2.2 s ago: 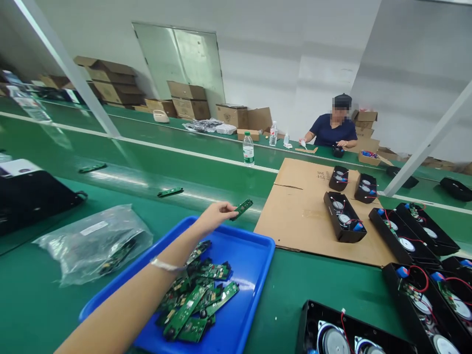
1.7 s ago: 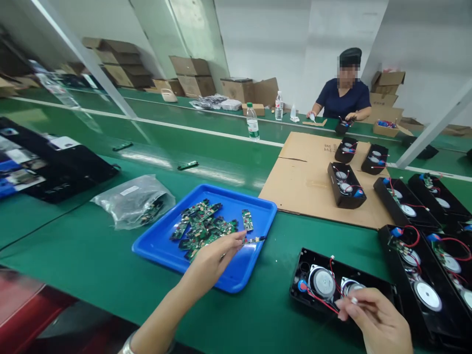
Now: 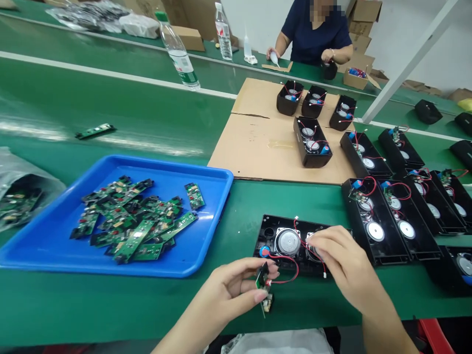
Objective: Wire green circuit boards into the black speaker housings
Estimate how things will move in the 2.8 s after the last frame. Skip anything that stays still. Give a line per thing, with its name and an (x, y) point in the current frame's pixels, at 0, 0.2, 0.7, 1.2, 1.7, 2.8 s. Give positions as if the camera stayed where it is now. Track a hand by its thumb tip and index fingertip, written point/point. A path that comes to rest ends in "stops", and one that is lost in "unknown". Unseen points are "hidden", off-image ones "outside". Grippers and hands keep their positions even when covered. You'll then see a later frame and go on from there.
green circuit board: (264, 287) (268, 291) (290, 253) (295, 253) (297, 259) (297, 248)
left hand: (269, 288)/(271, 263) (271, 287)/(274, 269) (288, 257)/(290, 241) (291, 260)/(293, 244) (288, 267)/(305, 252) (296, 258)/(292, 245)
right hand: (318, 250)/(302, 249) (331, 256)/(310, 261) (323, 242)/(314, 246) (308, 251)/(301, 260) (305, 255)/(299, 250) (316, 255)/(306, 261)

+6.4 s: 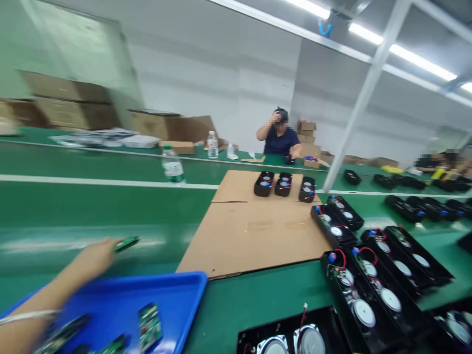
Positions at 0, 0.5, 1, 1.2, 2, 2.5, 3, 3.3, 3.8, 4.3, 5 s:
black speaker housing: (293, 339) (287, 344) outside stops

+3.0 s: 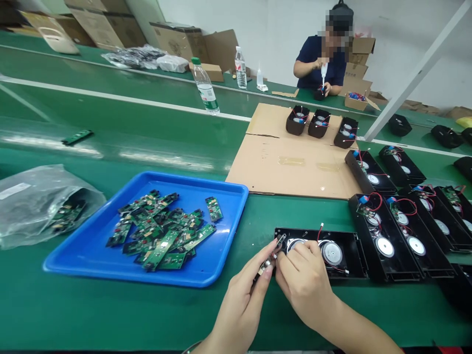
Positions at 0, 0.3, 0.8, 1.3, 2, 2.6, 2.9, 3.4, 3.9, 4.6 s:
green circuit board: (269, 260) (270, 261) (277, 263) (296, 288) (301, 254) (301, 258) (299, 258) (298, 264) (298, 254) (302, 262)
left hand: (269, 265)/(276, 242) (270, 268)/(277, 245) (279, 273)/(279, 261) (305, 297)/(299, 282) (302, 259)/(307, 246) (302, 259)/(310, 250) (303, 258)/(314, 252) (306, 264)/(315, 262) (299, 258)/(303, 248) (303, 263)/(308, 254)
right hand: (281, 257)/(277, 275) (280, 262)/(278, 275) (290, 264)/(284, 275) (347, 258)/(344, 273) (320, 250)/(313, 252) (315, 256)/(309, 260) (314, 257)/(308, 262) (311, 256)/(304, 255) (322, 231)/(315, 235) (314, 258)/(309, 270)

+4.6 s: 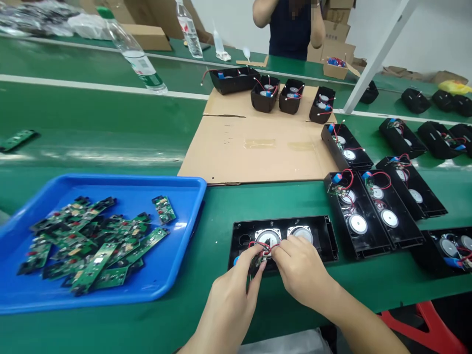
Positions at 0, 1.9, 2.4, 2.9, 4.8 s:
green circuit board: (260, 260) hidden (380, 88) hidden (378, 117)
black speaker housing: (283, 244) (277, 252) (404, 98) hidden (382, 135)
black speaker housing: (291, 95) (291, 95) (291, 95) (291, 95) (265, 123)
right hand: (276, 252)/(274, 264) (302, 291)/(295, 234) (377, 119)/(405, 101) unknown

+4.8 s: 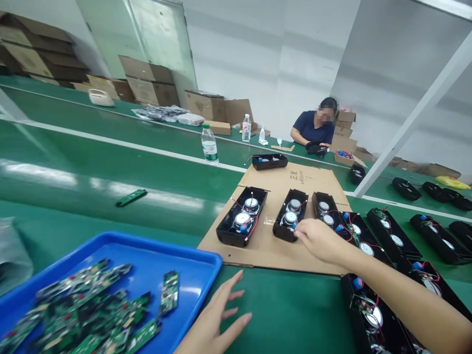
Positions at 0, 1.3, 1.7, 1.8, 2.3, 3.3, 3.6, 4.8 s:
green circuit board: (131, 198) (109, 204) (129, 204) (125, 207) (98, 313) hidden outside outside
black speaker housing: (291, 214) hidden outside stops
left hand: (245, 310)/(243, 276) (141, 212)/(138, 207) (147, 208)/(144, 204) (143, 207)/(140, 204) (117, 302)/(145, 271) outside outside outside

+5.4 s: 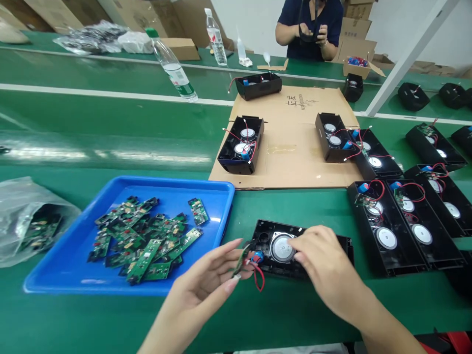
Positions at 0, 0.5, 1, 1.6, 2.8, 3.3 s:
green circuit board: (246, 259) (270, 300) (282, 258) (286, 264) (276, 262) (279, 251)
left hand: (241, 276)/(241, 246) (275, 306)/(272, 289) (286, 267)/(287, 247) (286, 267)/(298, 246) (278, 266)/(285, 255) (280, 259)/(284, 242)
right hand: (300, 253)/(285, 254) (324, 270)/(314, 289) (305, 255)/(298, 262) (299, 259)/(298, 271) (299, 227)/(296, 227) (314, 252)/(311, 259)

